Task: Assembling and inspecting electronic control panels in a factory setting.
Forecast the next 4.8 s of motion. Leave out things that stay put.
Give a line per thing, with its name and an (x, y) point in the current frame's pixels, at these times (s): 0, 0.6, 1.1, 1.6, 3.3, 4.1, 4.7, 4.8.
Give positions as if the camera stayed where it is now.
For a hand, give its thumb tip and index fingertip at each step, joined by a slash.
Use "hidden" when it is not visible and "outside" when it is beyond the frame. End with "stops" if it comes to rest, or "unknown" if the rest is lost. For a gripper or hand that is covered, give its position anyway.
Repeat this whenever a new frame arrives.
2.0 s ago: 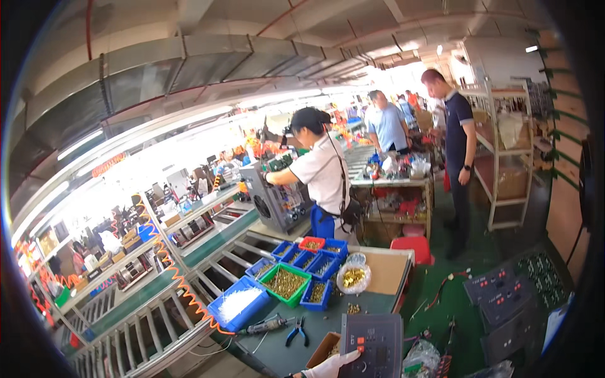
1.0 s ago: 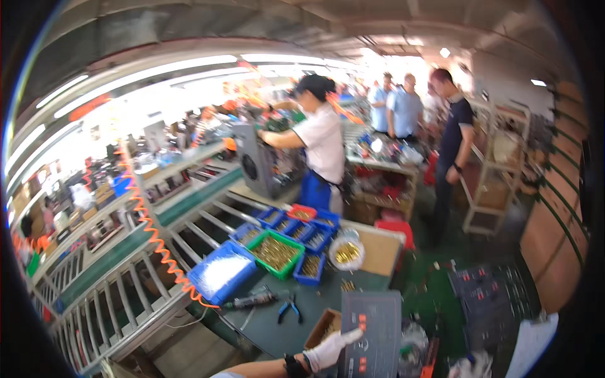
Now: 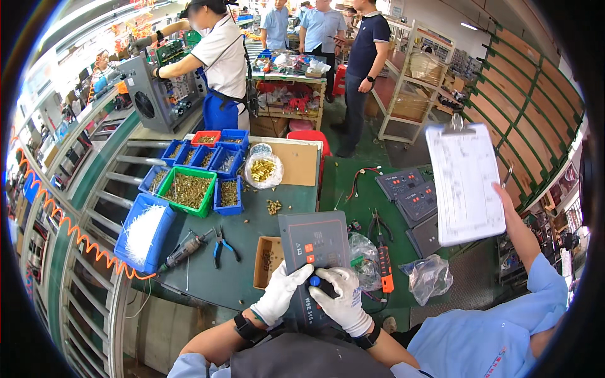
grey control panel with orange buttons: (317, 267) (323, 267) (324, 261) (320, 261) (331, 242) (338, 265) (344, 263) (344, 261)
blue-capped knob: (315, 281) (325, 278) (328, 276) (325, 277) hidden (355, 280) (347, 280) (346, 280)
left hand: (310, 268)/(313, 257) (316, 267)/(316, 256) (319, 261)/(317, 254) (316, 260)/(314, 252) (325, 281)/(327, 254) (333, 267)/(334, 257) (343, 266)/(341, 259) (343, 265)/(341, 258)
right hand: (314, 292)/(319, 275) (320, 286)/(327, 271) (323, 285)/(329, 268) (321, 285)/(327, 269) (325, 278)/(330, 265) (353, 288)/(358, 271) (340, 286)/(348, 272) (339, 286)/(346, 272)

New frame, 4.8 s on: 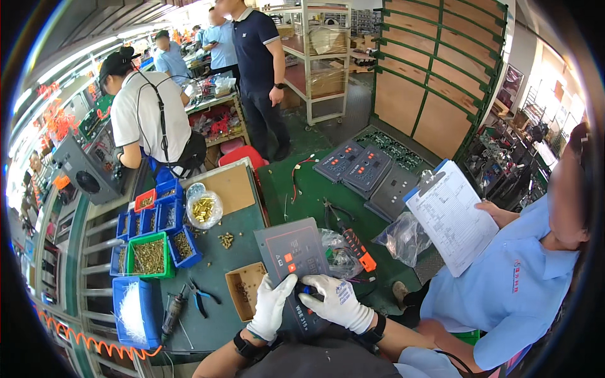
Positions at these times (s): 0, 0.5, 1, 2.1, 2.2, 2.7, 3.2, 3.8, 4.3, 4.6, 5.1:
grey control panel with orange buttons: (295, 272) (296, 273) (297, 274) (295, 275) (295, 277) (297, 277) (303, 294) (355, 368) outside (436, 371) (472, 349)
blue-capped knob: (306, 288) (306, 289) (306, 288) (303, 289) (302, 289) (298, 287) (296, 305) (344, 366) outside (435, 363) (470, 347)
left hand: (295, 276)/(292, 269) (293, 276)/(290, 268) (293, 277)/(289, 272) (294, 280)/(287, 272) (294, 280)/(287, 272) (288, 279)/(286, 271) (284, 293)/(295, 286) (310, 346)/(321, 346) (346, 342)/(347, 344) (386, 323)/(381, 326) (444, 213)/(445, 208)
right hand: (302, 297)/(304, 280) (302, 297)/(305, 280) (302, 297)/(305, 280) (299, 298)/(302, 283) (298, 298)/(301, 283) (334, 268)/(338, 253) (322, 315)/(324, 290) outside/(366, 376) outside outside/(433, 377) (471, 362)/(464, 359)

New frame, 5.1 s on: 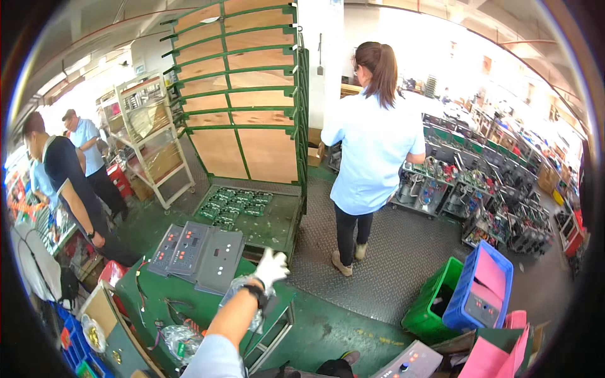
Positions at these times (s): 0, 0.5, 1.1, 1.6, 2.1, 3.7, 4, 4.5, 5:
grey control panel with orange buttons: (408, 368) (443, 306) (478, 292) (492, 285) (478, 301) hidden hidden hidden hidden
blue-capped knob: (404, 368) (444, 299) (477, 288) (492, 282) (481, 299) hidden hidden hidden hidden
left hand: (283, 259)/(284, 253) (318, 287)/(318, 293) (371, 228)/(367, 232) (390, 254)/(384, 259) (402, 252)/(398, 253) (327, 307)/(326, 308) (310, 282)/(309, 287) (280, 286)/(259, 283) (276, 295)/(261, 290)
right hand: outside (445, 312)/(442, 311) (477, 297)/(480, 300) (492, 288)/(494, 293) (475, 299)/(474, 308) (382, 240)/(382, 240) (337, 216)/(335, 217) (322, 230)/(317, 226) (294, 236)/(291, 233)

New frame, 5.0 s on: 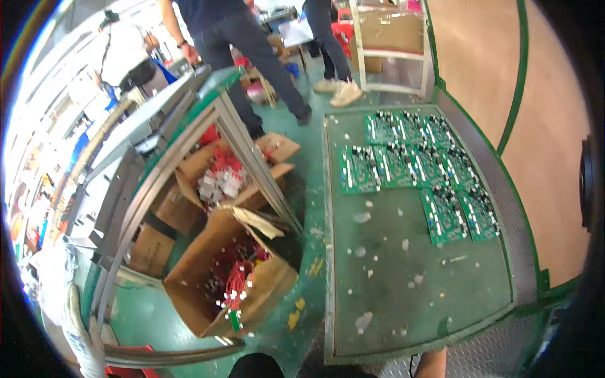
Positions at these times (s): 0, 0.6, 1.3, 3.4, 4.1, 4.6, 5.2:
left hand: (84, 322)/(68, 290) (90, 323)/(72, 292) (93, 319)/(76, 289) (101, 318)/(84, 287) unknown
right hand: (415, 317)/(424, 304) (414, 304)/(420, 292) (412, 304)/(416, 294) outside unknown

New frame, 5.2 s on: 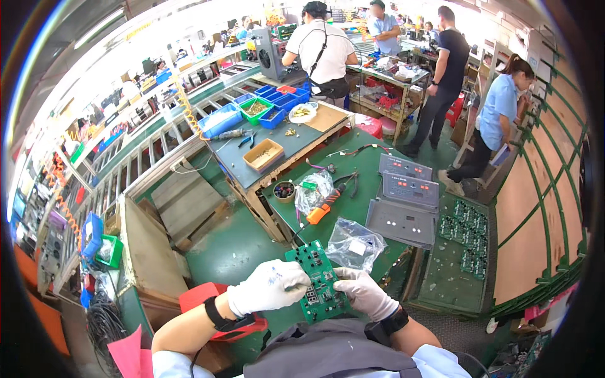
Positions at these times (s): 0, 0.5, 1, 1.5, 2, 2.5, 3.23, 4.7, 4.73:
green circuit board with digit display: (317, 281) (330, 242) (349, 243) (381, 284) (392, 290) (380, 263) (373, 252) (362, 231) (362, 232)
clear plastic bag with white label: (354, 246) (354, 246) (354, 246) (354, 246) (356, 244) (354, 237) (346, 213) (355, 210) (355, 210)
left hand: (304, 291)/(306, 286) (315, 260)/(314, 255) (335, 237)/(338, 233) (360, 236)/(360, 237) (350, 261)/(352, 257) (336, 240)/(339, 237) (327, 223)/(333, 222) (287, 201)/(286, 201) (287, 201)/(286, 201)
right hand: (336, 285)/(325, 275) (345, 250)/(335, 240) (348, 259)/(355, 252) (377, 301)/(388, 291) (390, 310)/(400, 298) (386, 279)/(390, 270) (366, 265)/(378, 263) (361, 243)/(370, 240) (361, 243)/(370, 241)

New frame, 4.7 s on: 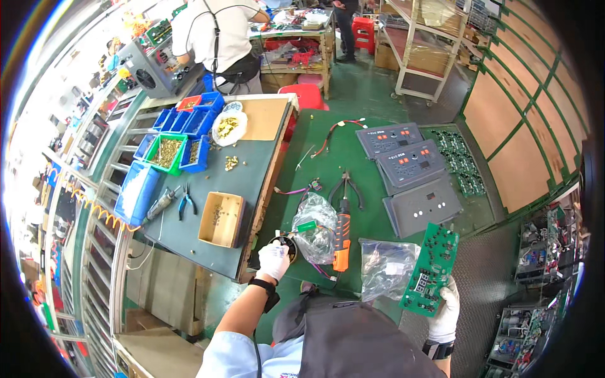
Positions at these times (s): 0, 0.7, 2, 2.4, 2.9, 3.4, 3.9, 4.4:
green circuit board with digit display: (430, 269) (415, 262) (399, 278) (397, 277) (395, 277) (389, 277) (404, 268) (396, 268)
left hand: (286, 253)/(284, 253) (288, 253)/(285, 251) (283, 252)/(280, 252) (388, 238)/(386, 230) (401, 237)/(402, 229) (387, 232)/(393, 228) (286, 245)/(284, 243) (289, 255)/(286, 255)
right hand: (445, 289)/(440, 271) (432, 279)/(425, 262) (414, 296)/(408, 275) (413, 297)/(405, 276) (408, 295)/(400, 279) (404, 294)/(395, 277) (421, 287)/(416, 268) (413, 287)/(408, 269)

